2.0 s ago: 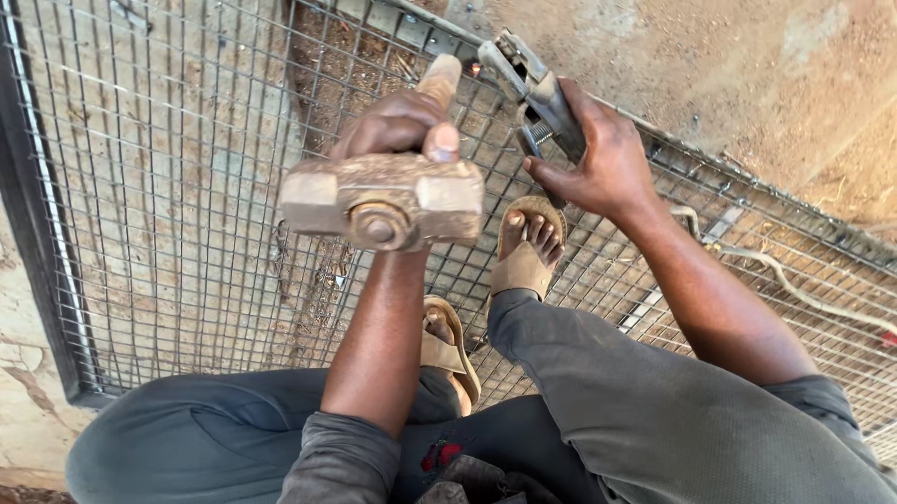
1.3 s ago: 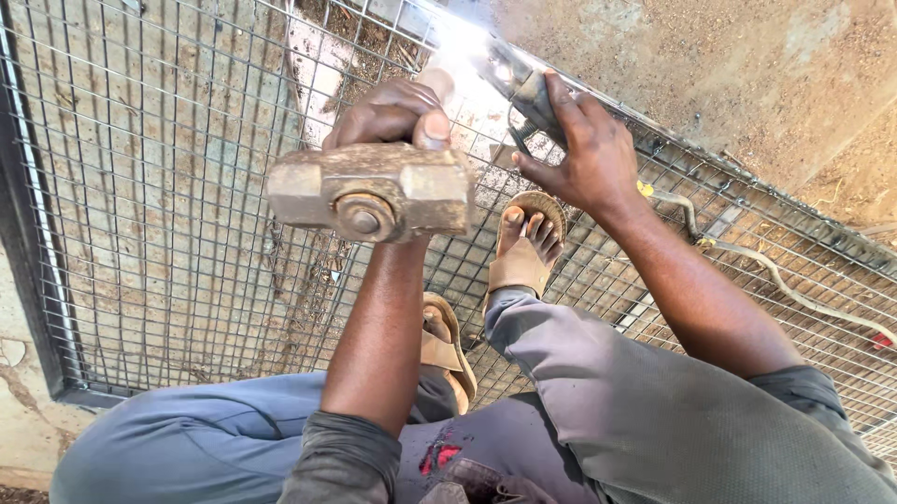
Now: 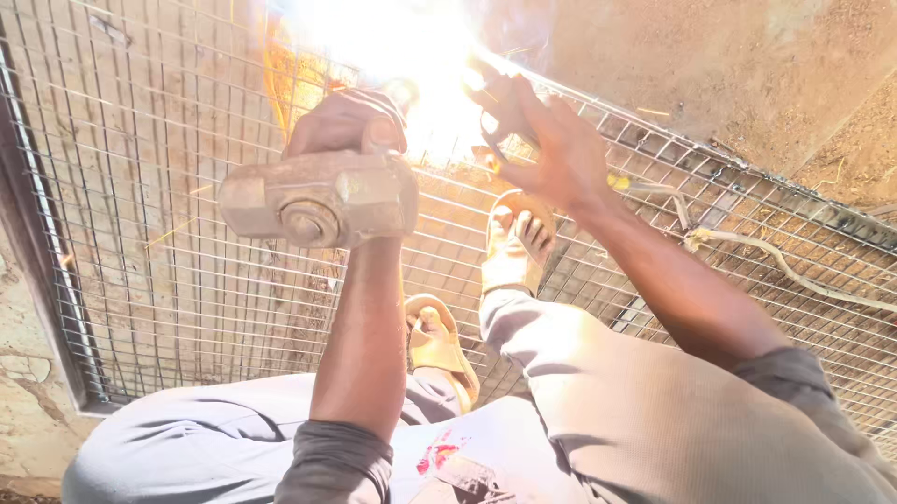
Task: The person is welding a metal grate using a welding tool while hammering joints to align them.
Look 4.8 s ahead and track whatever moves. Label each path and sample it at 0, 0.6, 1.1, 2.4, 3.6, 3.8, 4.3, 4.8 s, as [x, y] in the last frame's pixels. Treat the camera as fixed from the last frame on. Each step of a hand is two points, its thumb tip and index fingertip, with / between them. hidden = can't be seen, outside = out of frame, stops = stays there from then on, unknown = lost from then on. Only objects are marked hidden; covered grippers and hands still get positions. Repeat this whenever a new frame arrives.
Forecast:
sledge hammer with wooden handle: [329, 189] [312, 195] [344, 212] [342, 175] [349, 187] [347, 187] [351, 186] [337, 179]
black welding electrode holder: [507, 101] [645, 98] [602, 100] [522, 108] [506, 102] [508, 101] [668, 106] [752, 36]
left hand: [385, 145]/[374, 137] [361, 164]/[364, 149] [348, 237]/[384, 169] [406, 128]/[395, 119] [410, 128]/[393, 136] [407, 129]/[389, 138] [410, 151]/[397, 138] [406, 127]/[374, 117]
right hand: [490, 165]/[519, 72] [637, 116]/[657, 56] [603, 140]/[627, 71] [513, 168]/[548, 102] [502, 166]/[537, 96] [503, 164]/[536, 97] [659, 122]/[689, 68] [724, 76]/[779, 3]

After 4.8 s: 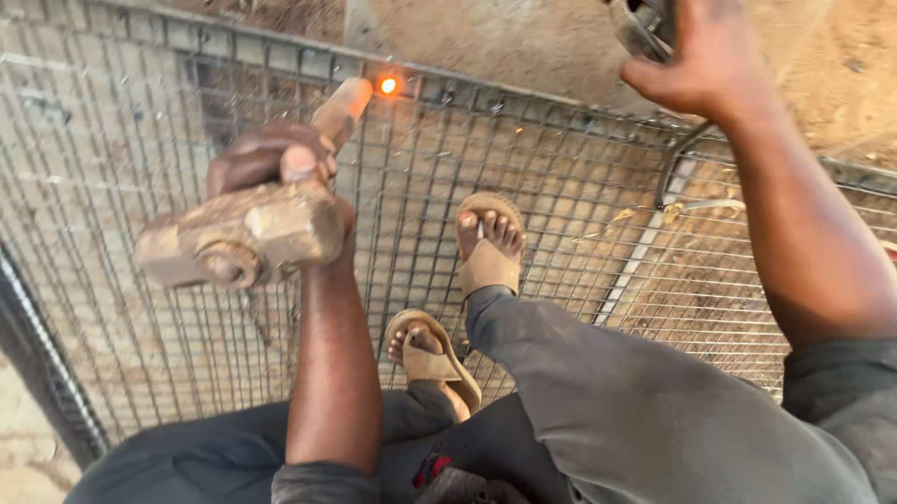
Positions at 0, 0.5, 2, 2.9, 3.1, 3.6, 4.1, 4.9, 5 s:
sledge hammer with wooden handle: [255, 221] [257, 223] [254, 219] [265, 219] [265, 222] [243, 217] [123, 273] [168, 218] [184, 220]
black welding electrode holder: [648, 25] outside outside outside outside outside [653, 65] [658, 51] [660, 53]
left hand: [306, 164]/[286, 161] [312, 163]/[284, 167] [305, 160]/[275, 169] [313, 169]/[287, 168] [310, 167]/[286, 169] [280, 145]/[251, 159] [108, 273]/[92, 223] [177, 216]/[222, 171] [172, 215]/[223, 168]
right hand: [633, 65]/outside [646, 26]/outside outside outside outside outside [620, 80]/[658, 37] [615, 61]/[654, 28] [619, 55]/[653, 23]

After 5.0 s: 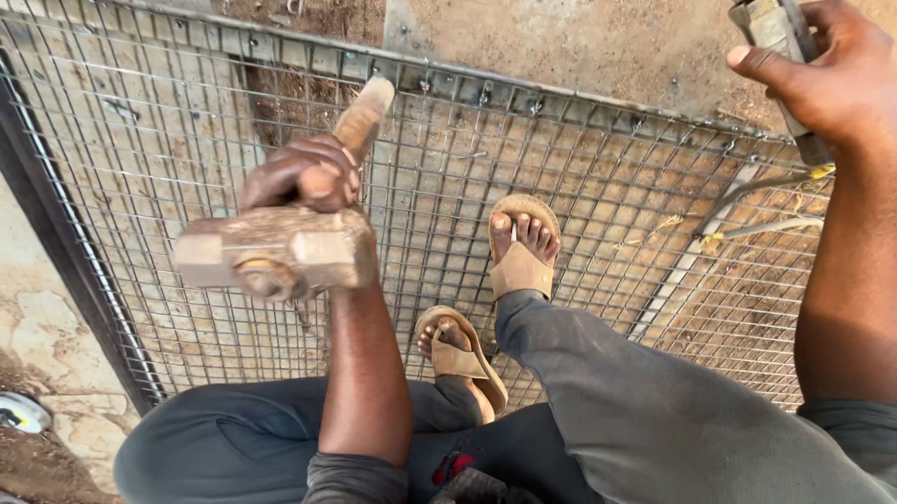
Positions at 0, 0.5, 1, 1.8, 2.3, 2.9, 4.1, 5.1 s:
sledge hammer with wooden handle: [287, 238] [271, 233] [263, 225] [113, 192] [95, 180] [105, 66] [252, 97] [314, 119]
black welding electrode holder: [788, 56] [793, 16] outside outside outside outside outside outside
left hand: [281, 236]/[321, 178] [314, 199]/[305, 171] [282, 175]/[301, 160] [116, 175]/[126, 135] [126, 107]/[127, 117] [169, 75]/[144, 60] [262, 113]/[262, 120] [361, 226]/[297, 205]
right hand: [740, 57]/[783, 20] [766, 19]/[792, 4] [749, 9]/outside [764, 3]/outside [760, 3]/outside outside [686, 464]/[623, 355] outside

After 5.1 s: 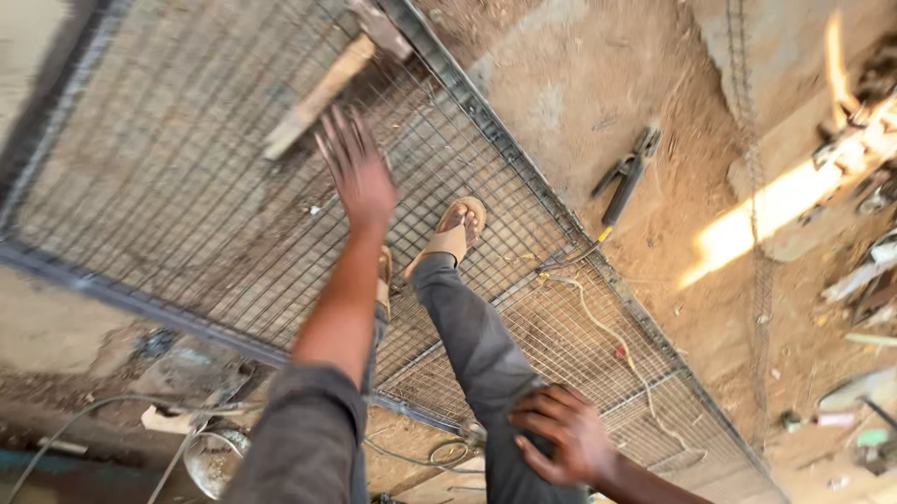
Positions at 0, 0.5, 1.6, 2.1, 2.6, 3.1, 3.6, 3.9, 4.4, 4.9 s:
left hand: [384, 160]/[350, 120] [378, 391]/[362, 367] [323, 367]/[305, 341] [436, 344]/[419, 315] [553, 322]/[539, 292] [629, 298]/[611, 272] [677, 294]/[660, 275] [691, 270]/[676, 252] [752, 199]/[747, 183] [757, 176]/[754, 153]
right hand: [520, 441]/[515, 424] [467, 444]/[468, 421] [560, 430]/[554, 413] [541, 430]/[527, 414] [579, 426]/[566, 410] [570, 411]/[553, 400] [617, 383]/[600, 374] [662, 367]/[645, 355] [599, 316]/[582, 309] [564, 278]/[555, 274]

